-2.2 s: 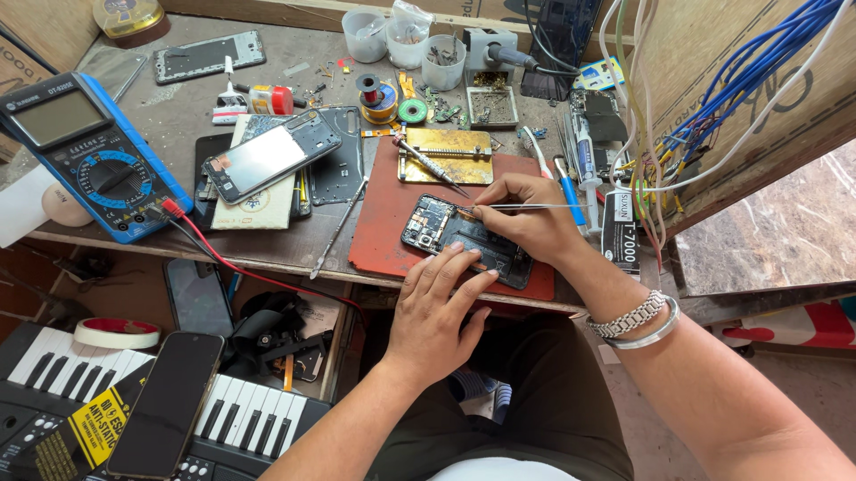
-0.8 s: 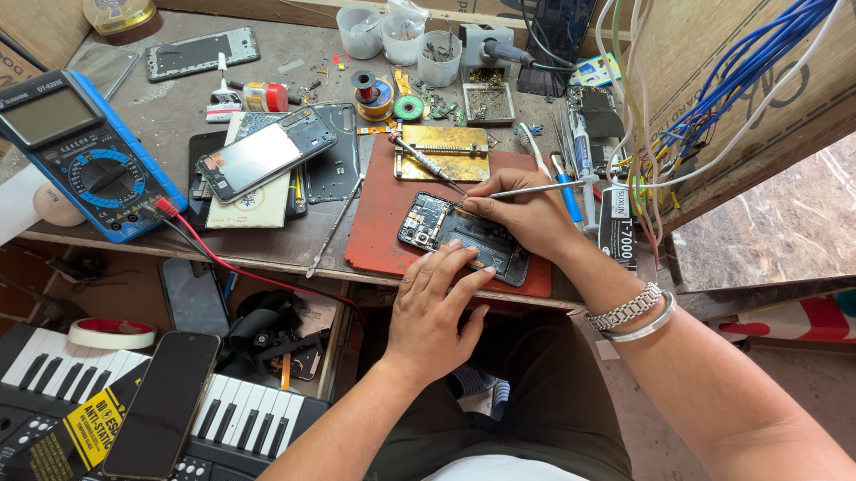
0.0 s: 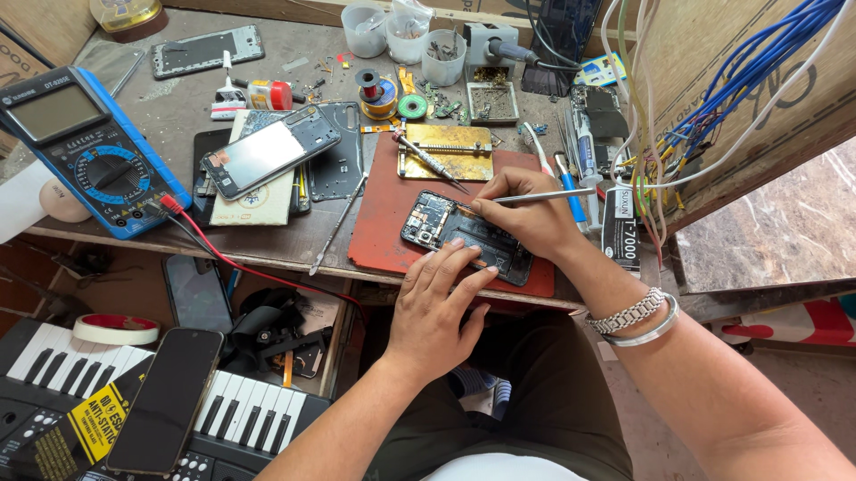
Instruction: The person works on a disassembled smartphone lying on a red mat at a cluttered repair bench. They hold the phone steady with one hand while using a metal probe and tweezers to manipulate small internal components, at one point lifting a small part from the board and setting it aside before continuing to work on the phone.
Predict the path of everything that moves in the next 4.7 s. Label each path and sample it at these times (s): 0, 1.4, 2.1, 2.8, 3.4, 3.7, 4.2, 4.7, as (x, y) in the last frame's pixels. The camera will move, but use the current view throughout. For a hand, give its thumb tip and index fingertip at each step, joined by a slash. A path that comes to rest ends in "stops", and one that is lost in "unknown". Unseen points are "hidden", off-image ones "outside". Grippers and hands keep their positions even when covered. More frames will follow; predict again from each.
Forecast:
left hand: (480, 306)/(492, 268) (480, 305)/(493, 268) (483, 305)/(494, 268) (482, 306)/(493, 268) (480, 304)/(490, 268) (476, 275)/(477, 252) (442, 199)/(443, 192) (440, 198)/(438, 197)
right hand: (471, 202)/(477, 201) (469, 202)/(475, 201) (469, 208)/(470, 200) (464, 199)/(465, 193) (488, 177)/(498, 165) (477, 175)/(489, 165) (464, 173)/(473, 165) (462, 175)/(472, 168)

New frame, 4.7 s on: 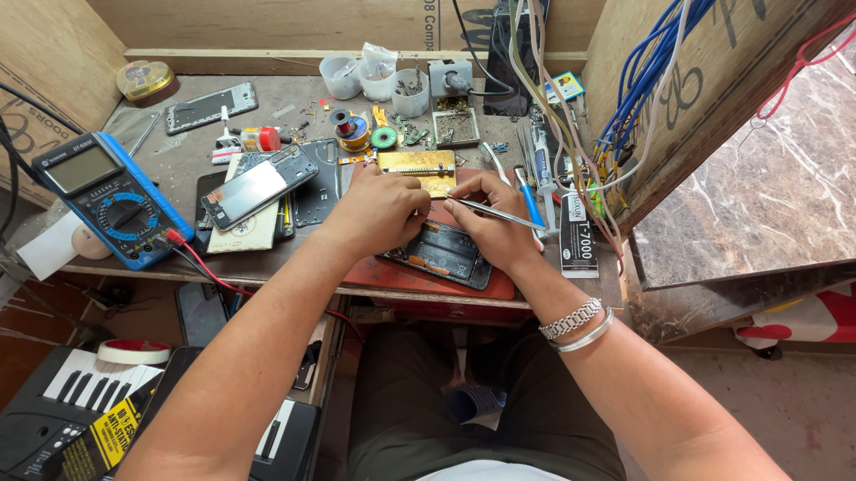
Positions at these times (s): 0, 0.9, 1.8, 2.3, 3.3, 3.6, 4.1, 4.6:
metal tweezers: (495, 212) (497, 209) (503, 207) (503, 206) (487, 194) (496, 222) (493, 219) (489, 214)
opened smartphone with exposed circuit board: (435, 251) (435, 251) (435, 251) (435, 251) (446, 261) (450, 259) stops
left hand: (423, 217)/(421, 217) (465, 288)/(466, 278) unknown
right hand: (438, 195)/(447, 188) (442, 194)/(450, 187) (454, 197)/(462, 190) (454, 196)/(463, 188) (440, 208)/(444, 198) (447, 231)/(446, 223) stops

